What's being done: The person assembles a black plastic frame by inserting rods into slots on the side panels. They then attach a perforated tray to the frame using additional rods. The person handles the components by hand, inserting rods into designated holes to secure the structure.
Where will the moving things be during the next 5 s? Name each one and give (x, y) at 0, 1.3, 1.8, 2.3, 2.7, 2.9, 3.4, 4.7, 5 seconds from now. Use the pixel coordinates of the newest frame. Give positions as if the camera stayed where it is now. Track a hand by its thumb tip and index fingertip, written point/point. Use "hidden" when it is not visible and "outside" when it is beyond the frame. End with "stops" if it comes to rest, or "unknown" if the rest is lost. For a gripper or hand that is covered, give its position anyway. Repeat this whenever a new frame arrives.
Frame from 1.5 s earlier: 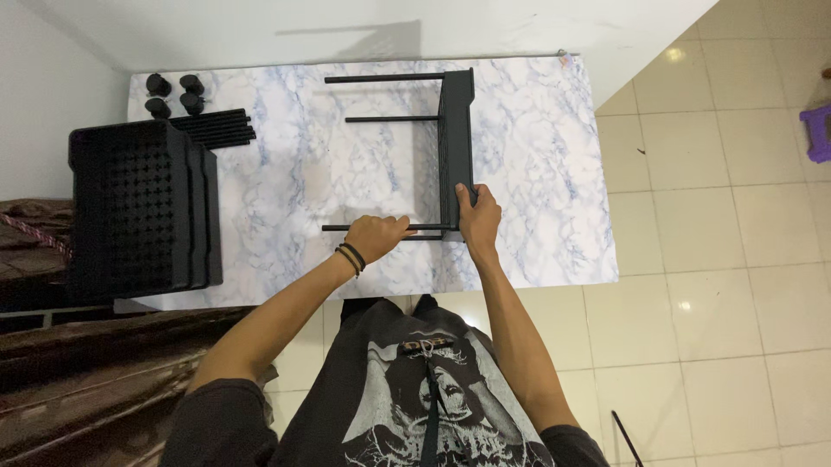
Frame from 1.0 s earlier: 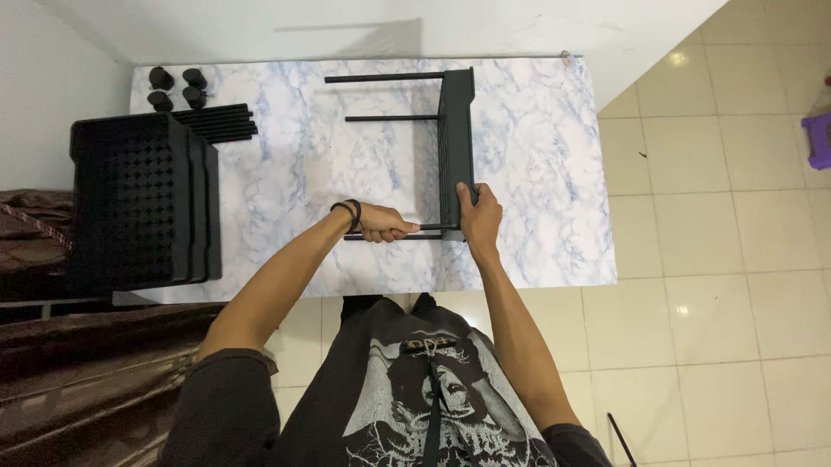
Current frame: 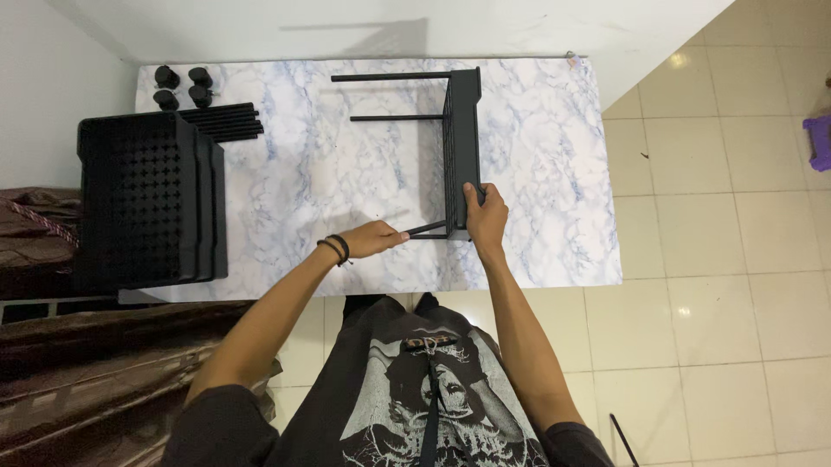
black perforated plastic tray: (462, 153) (447, 147) (447, 147) (447, 147) (447, 147) (447, 147) (447, 147) (447, 147) (439, 151)
black rod: (388, 237) (295, 211) (255, 155) (215, 115) (203, 124) (197, 125) (178, 117) (202, 116) (202, 116)
left hand: (407, 237)/(380, 250) (264, 228)/(262, 216) (243, 190)/(217, 182) (293, 178)/(279, 168) (287, 167)/(273, 159) (284, 166)/(272, 159) (282, 166)/(269, 158) (349, 213)/(349, 202) (390, 240)/(390, 229)
right hand: (469, 187)/(473, 198) (393, 203)/(389, 200) (352, 171)/(352, 172) (300, 128)/(301, 133) (289, 134)/(291, 139) (282, 134)/(285, 136) (268, 132)/(268, 127) (370, 193)/(374, 186) (431, 195)/(449, 175)

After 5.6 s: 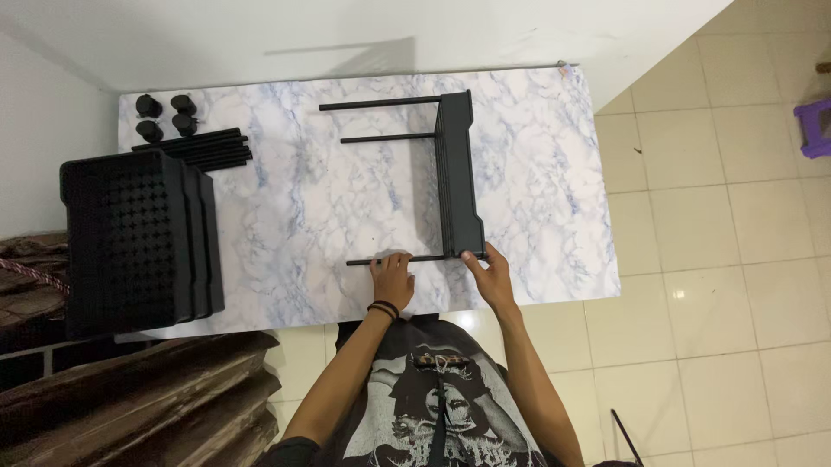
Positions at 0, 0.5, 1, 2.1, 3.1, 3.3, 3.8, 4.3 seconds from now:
black perforated plastic tray: (457, 175) (468, 190) (472, 183) (452, 146) stops
black rod: (396, 259) (395, 276) (387, 252) (370, 188) (370, 178) (370, 179) (365, 184) (363, 179)
black rod: (387, 137) (389, 170) (390, 195) (383, 226) stops
left hand: (411, 278)/(410, 258) (423, 280)/(416, 273) (424, 255)/(415, 246) (433, 188)/(421, 179) (431, 180)/(408, 175) (430, 182)/(407, 179) (437, 183)/(415, 186) (426, 174)/(393, 180)
right hand: (463, 254)/(464, 246) (481, 223)/(479, 207) (481, 162)/(488, 142) (460, 123)/(483, 93) (446, 128)/(479, 95) (442, 128)/(478, 93) stops

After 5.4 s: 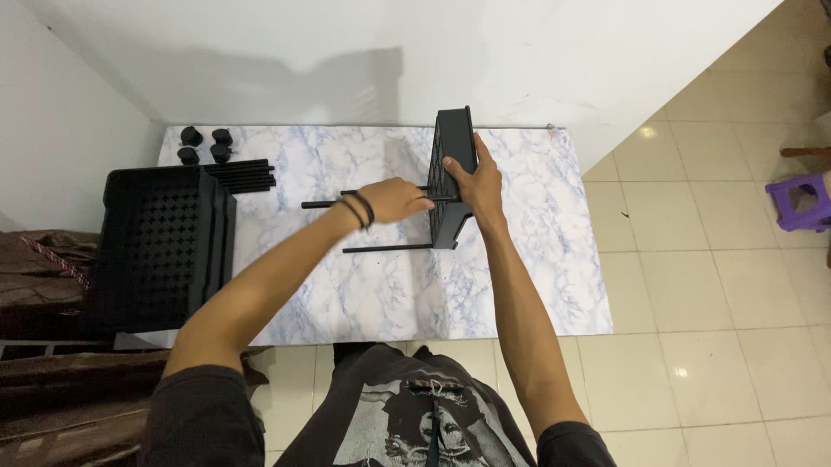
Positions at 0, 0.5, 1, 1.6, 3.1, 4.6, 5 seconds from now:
black perforated plastic tray: (451, 176) (451, 176) (454, 175) (444, 171) (479, 203) stops
black rod: (374, 201) (374, 202) (378, 208) (366, 223) (244, 195) (235, 194) (235, 194)
left hand: (439, 205)/(423, 208) (439, 201)/(410, 212) (406, 199)/(375, 213) (389, 220)/(375, 235) (298, 247)/(291, 242) (299, 241)/(291, 238) (341, 275)/(335, 262)
right hand: (445, 160)/(476, 133) (447, 159)/(476, 133) (449, 157)/(480, 132) (435, 156)/(448, 138) (305, 193)/(305, 195) (309, 204)/(314, 201) (419, 279)/(423, 278)

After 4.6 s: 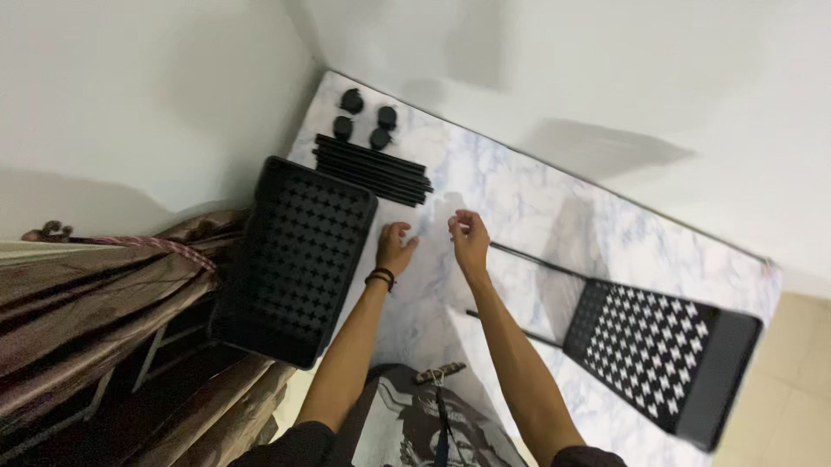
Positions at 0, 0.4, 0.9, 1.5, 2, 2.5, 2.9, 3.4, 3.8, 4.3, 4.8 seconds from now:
black perforated plastic tray: (660, 359) (660, 359) (654, 344) (667, 349) (657, 360) (637, 352) (633, 346) stops
black rod: (519, 332) (519, 332) (515, 338) (517, 360) (528, 386) (527, 389) (529, 392) (518, 381) (509, 363) (521, 373) (507, 355)
left hand: (416, 239)/(407, 229) (447, 303)/(448, 288) (496, 351)/(508, 327) (510, 355)/(508, 346) (522, 378)/(517, 367) (525, 379)/(519, 369) (526, 380)/(527, 371) (561, 387)/(553, 371) (559, 372)/(527, 362) (510, 365)/(507, 341) (496, 349)/(473, 334)
right hand: (453, 219)/(457, 214) (530, 360)/(531, 356) (581, 375)/(599, 370) (611, 365)/(605, 365) (629, 328)/(618, 337) (615, 308)/(606, 309) (598, 347)/(603, 347) (594, 343)/(594, 357) (594, 339)/(593, 355) stops

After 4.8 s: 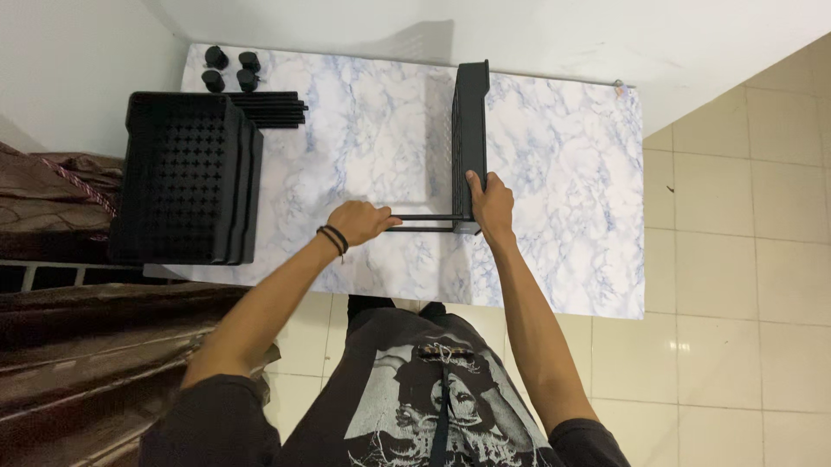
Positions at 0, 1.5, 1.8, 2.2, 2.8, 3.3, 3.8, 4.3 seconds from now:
left hand: (396, 225)/(378, 223) (430, 222)/(402, 233) (426, 226)/(406, 221) (392, 224)/(382, 206) (412, 227)/(390, 222) (414, 223)/(382, 225) (432, 233)/(432, 218) (453, 230)/(435, 230)

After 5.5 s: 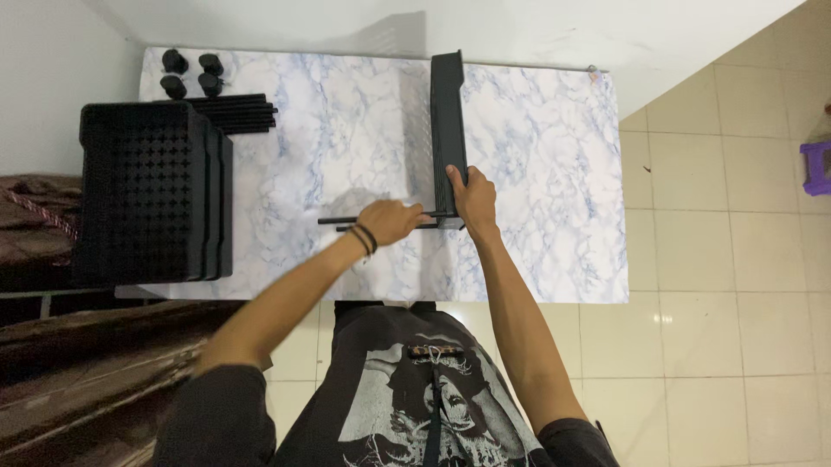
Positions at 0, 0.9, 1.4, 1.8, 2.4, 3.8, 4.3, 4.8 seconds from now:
left hand: (423, 221)/(409, 220) (427, 224)/(411, 222) (437, 209)/(414, 236) (435, 220)/(415, 229) (436, 221)/(422, 214) (437, 213)/(410, 220) (435, 226)/(416, 226) (439, 221)/(415, 229)

